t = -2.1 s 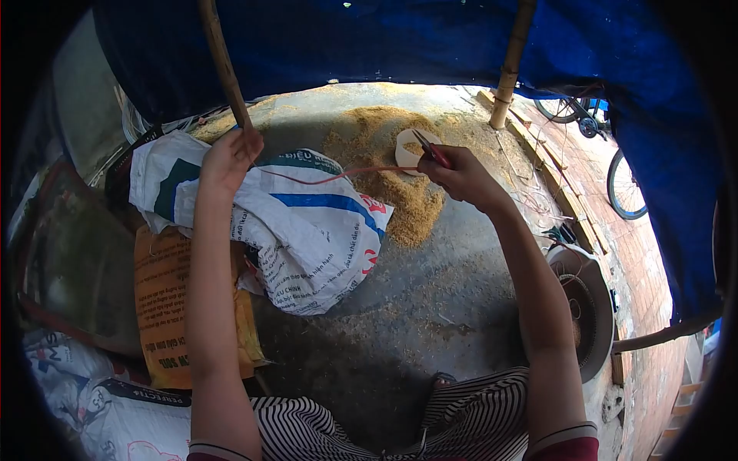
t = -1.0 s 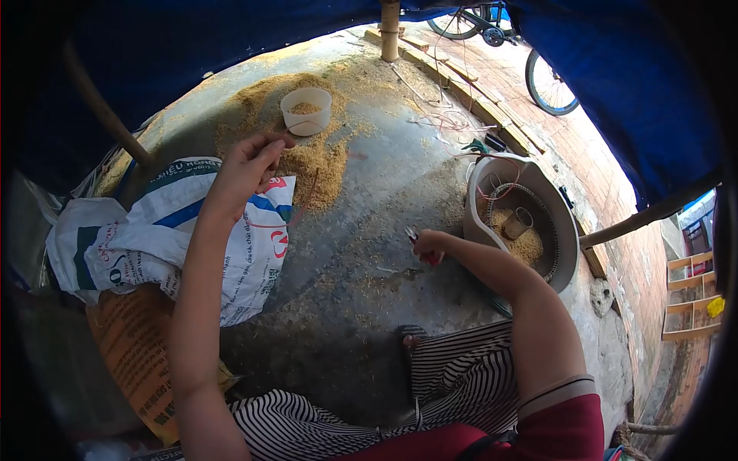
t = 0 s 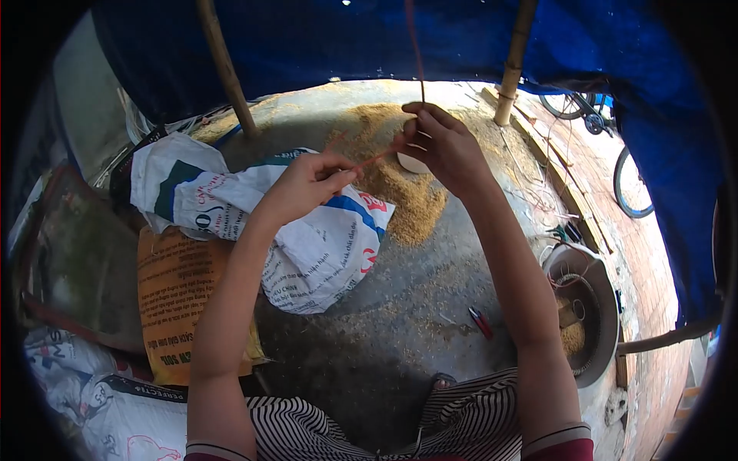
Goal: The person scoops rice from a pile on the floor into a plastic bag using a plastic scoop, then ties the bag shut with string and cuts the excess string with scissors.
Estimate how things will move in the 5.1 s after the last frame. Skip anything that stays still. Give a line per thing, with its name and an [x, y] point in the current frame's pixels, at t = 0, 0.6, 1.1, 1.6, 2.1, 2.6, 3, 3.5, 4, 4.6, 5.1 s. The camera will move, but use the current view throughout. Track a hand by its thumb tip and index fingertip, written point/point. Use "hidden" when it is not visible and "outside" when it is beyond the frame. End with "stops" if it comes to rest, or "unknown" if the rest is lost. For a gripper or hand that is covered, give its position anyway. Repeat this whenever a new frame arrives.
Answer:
pink plastic string: [386, 152] [408, 166] [304, 177] [339, 112] [414, 194] [364, 192] [321, 218] [324, 216] [346, 211] [372, 215] [405, 176]
white woven sack with blue and green print: [277, 225] [259, 224] [275, 191] [290, 174] [324, 165] [319, 175] [322, 192] [314, 199] [314, 192] [311, 186] [301, 195]
left hand: [356, 176]/[359, 175] [240, 232]/[218, 259] [247, 185]/[251, 172] [268, 144]/[256, 130] [319, 127]/[280, 73] [283, 113]/[288, 106] [318, 120]/[335, 120] [292, 170]/[302, 164] [291, 153]/[308, 157] [287, 138]/[307, 136] [277, 153]/[294, 153]
right hand: [424, 111]/[403, 111] [391, 118]/[378, 117] [337, 141]/[330, 132] [306, 151]/[299, 171] [355, 94]/[344, 110] [328, 157]/[351, 107] [282, 190]/[291, 155] [296, 187]/[303, 166] [301, 197]/[304, 178] [338, 156]/[338, 160] [343, 173]/[343, 172]

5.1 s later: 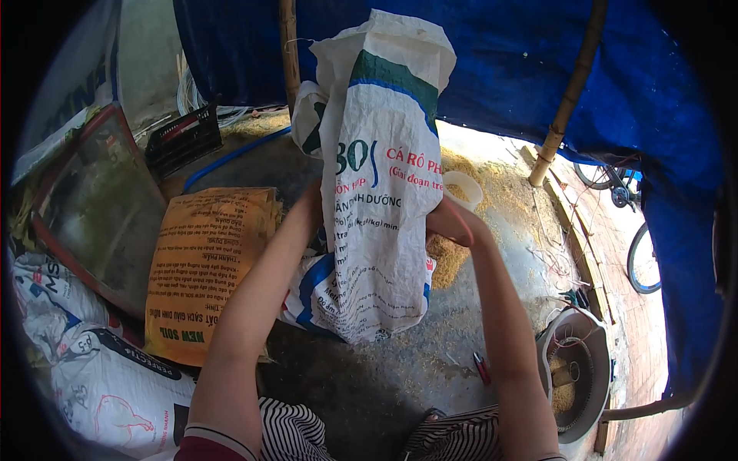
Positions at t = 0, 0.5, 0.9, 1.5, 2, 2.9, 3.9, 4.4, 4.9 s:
pink plastic string: [459, 219] [450, 232] [375, 206] [388, 179] [374, 218] [368, 240] [330, 193] [384, 202] [372, 191]
white woven sack with blue and green print: [372, 213] [374, 229] [374, 229] [374, 229] [373, 231] [366, 244] [350, 245] [362, 243] [363, 245]
left hand: [345, 168]/[359, 171] [291, 197]/[307, 202] [314, 227]/[325, 227] [371, 199]/[362, 215] [341, 196]/[352, 213] [353, 200]/[360, 206] [325, 168]/[320, 188] [385, 194]/[381, 210] [362, 147]/[357, 177]
right hand: [410, 204]/[405, 202] [492, 249]/[478, 249] [391, 226]/[374, 224] [378, 192]/[365, 189] [428, 198]/[416, 207] [384, 221]/[377, 218] [335, 227]/[330, 170] [389, 211]/[384, 182] [379, 208]/[381, 193]

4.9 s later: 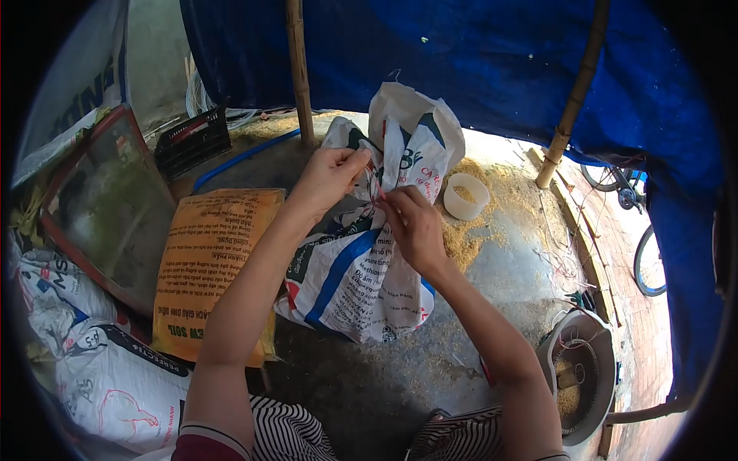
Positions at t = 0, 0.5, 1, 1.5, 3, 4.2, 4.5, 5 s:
pink plastic string: [379, 191] [385, 191] [390, 190] [387, 201] [386, 209] [400, 208] [391, 210] [393, 217]
left hand: [370, 148]/[365, 178] [405, 199]/[399, 190] [385, 218]/[390, 205] [386, 215]/[382, 214] [345, 162]/[362, 175] [393, 197]/[401, 176] [380, 206]/[381, 207] [387, 218]/[389, 213]
right hand: [386, 208]/[388, 194] [385, 202]/[381, 195] [409, 191]/[389, 205] [396, 201]/[397, 190] [427, 192]/[419, 214] [405, 208]/[397, 205] [409, 195]/[399, 203] [404, 209]/[400, 214]

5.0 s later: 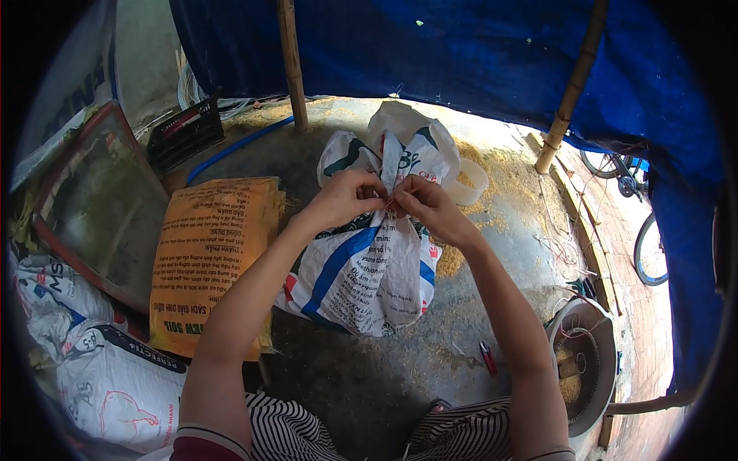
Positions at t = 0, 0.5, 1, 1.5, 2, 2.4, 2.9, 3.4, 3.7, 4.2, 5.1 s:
pink plastic string: [389, 203] [385, 192] [385, 193] [384, 193] [384, 194] [378, 201] [377, 204] [382, 225] [393, 194] [393, 110] [375, 88]
white woven sack with blue and green print: [369, 237] [369, 237] [369, 237] [369, 237] [369, 237] [369, 237] [369, 237] [374, 261] [385, 250] [394, 236] [404, 196]
left hand: [382, 204]/[383, 199] [383, 203]/[380, 193] [382, 200]/[380, 193] [371, 188]/[374, 183] [375, 169]/[380, 177] [345, 164]/[347, 175] [345, 167]/[348, 178] [375, 286]/[356, 216] [385, 237]/[364, 212] [394, 178]/[360, 163] [387, 140]/[355, 135]
right hand: [399, 194]/[395, 200] [394, 195]/[396, 185] [401, 202]/[403, 191] [398, 207]/[395, 188] [397, 201]/[409, 197] [411, 221]/[422, 215] [414, 236]/[419, 233] [395, 287]/[400, 225] [406, 244]/[408, 227] [434, 176]/[435, 167] [418, 148]/[423, 141]

